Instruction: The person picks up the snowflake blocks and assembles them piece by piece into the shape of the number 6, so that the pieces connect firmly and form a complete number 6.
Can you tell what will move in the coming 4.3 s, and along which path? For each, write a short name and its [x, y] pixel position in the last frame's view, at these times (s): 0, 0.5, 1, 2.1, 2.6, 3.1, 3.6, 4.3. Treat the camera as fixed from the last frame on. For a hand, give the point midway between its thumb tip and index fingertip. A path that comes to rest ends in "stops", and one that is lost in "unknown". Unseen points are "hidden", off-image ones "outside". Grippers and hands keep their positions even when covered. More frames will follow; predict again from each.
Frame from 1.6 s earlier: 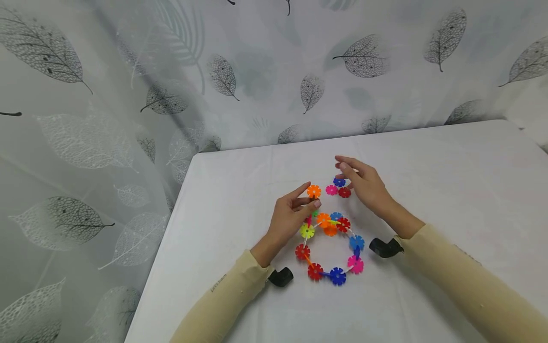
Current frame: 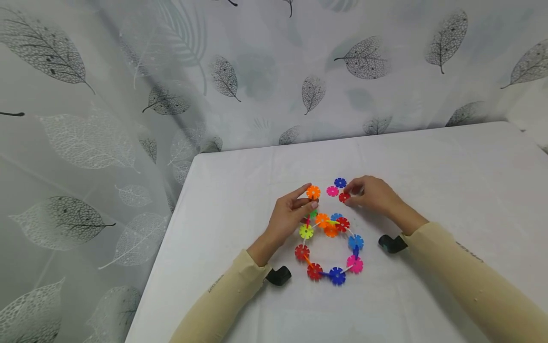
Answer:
red snowflake block: [344, 197] [344, 200] [344, 204] [329, 186] [329, 187] [327, 188] [325, 188] [321, 184]
right hand: [348, 199] [346, 203] [347, 206] [333, 178] [334, 180] [332, 182] [330, 184] [345, 166]

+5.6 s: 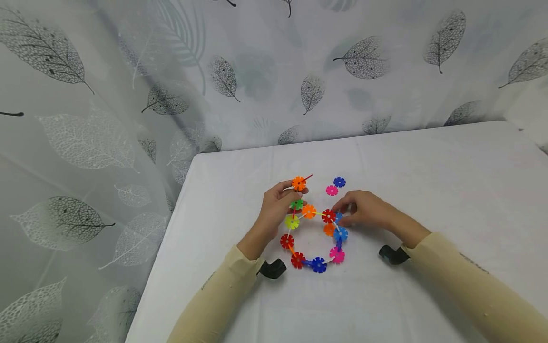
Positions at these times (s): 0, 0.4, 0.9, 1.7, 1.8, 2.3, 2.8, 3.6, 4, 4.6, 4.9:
multicolored snowflake block assembly: [312, 229] [313, 233] [316, 238] [317, 239] [316, 239] [316, 241] [319, 246] [318, 247] [316, 247] [306, 239] [303, 237]
red snowflake block: [308, 177] [307, 181] [313, 186] [318, 185] [317, 185] [316, 189] [317, 193] hidden hidden hidden hidden
light blue snowflake block: [337, 218] [337, 213] [332, 201] [328, 179] [327, 179] [326, 184] [326, 187] [320, 190] [311, 188] [296, 181] [293, 180]
left hand: [303, 187] [304, 191] [310, 198] [314, 198] [313, 198] [320, 194] [322, 197] [318, 190] [310, 186] [296, 180] [293, 179]
right hand: [338, 219] [337, 217] [336, 198] [334, 175] [334, 176] [331, 183] [331, 188] [331, 186] [346, 168] [352, 173] [350, 182]

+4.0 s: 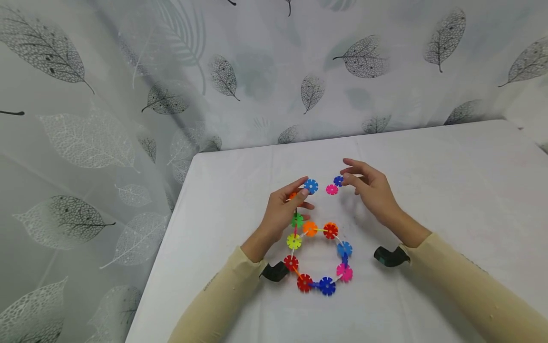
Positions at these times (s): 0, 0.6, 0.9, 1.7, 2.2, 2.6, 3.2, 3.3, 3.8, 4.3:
multicolored snowflake block assembly: [316, 246] [306, 238] [303, 237] [295, 230] [296, 234] [304, 240] [313, 248] [315, 249] [318, 252] [319, 254]
light blue snowflake block: [311, 187] [296, 180] [293, 180] [283, 175] [287, 179] [296, 183] [311, 190] [314, 191] [317, 194] [319, 195]
orange snowflake block: [329, 229] [329, 229] [329, 229] [329, 229] [332, 228] [335, 221] [337, 210] [336, 208] [333, 198] [331, 196]
left hand: [310, 185] [295, 179] [292, 179] [282, 175] [285, 177] [296, 183] [310, 188] [312, 189] [316, 192] [317, 194]
right hand: [346, 167] [351, 172] [350, 181] [336, 224] [333, 229] [339, 221] [341, 212] [340, 210] [338, 202] [337, 200]

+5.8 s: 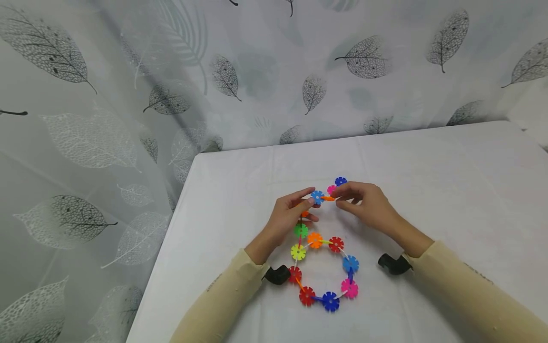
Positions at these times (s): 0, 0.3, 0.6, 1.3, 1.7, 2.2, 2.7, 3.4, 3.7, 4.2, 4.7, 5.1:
pink snowflake block: [331, 190] [331, 190] [331, 190] [331, 190] [333, 190] [333, 199] [333, 201] [334, 200] [333, 199] [333, 202] stops
right hand: [336, 199] [346, 180] [356, 170] [343, 186] [340, 190] [338, 200] [336, 198] [337, 197] [338, 196] [338, 198] [336, 201] [336, 202]

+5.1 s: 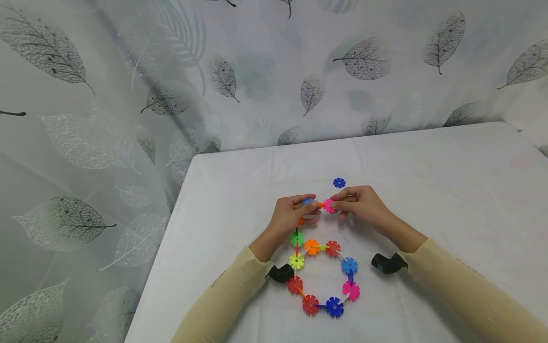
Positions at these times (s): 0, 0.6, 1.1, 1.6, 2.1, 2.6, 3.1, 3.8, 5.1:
light blue snowflake block: [307, 202] [309, 204] [305, 203] [303, 203] [302, 204] [302, 205] hidden hidden [302, 212]
pink snowflake block: [330, 206] [328, 208] [325, 205] [323, 204] [321, 203] [321, 205] [320, 209] stops
dark blue snowflake block: [339, 183] [339, 183] [339, 183] [339, 183] [339, 182] [337, 190] [339, 199] [334, 208] [329, 208]
left hand: [319, 200] [321, 202] [317, 201] [314, 200] [311, 201] [314, 204] [313, 207] [312, 208] [302, 208]
right hand: [335, 203] [334, 205] [336, 187] [343, 166] [341, 179] [342, 197] [344, 201] [338, 207] [334, 208]

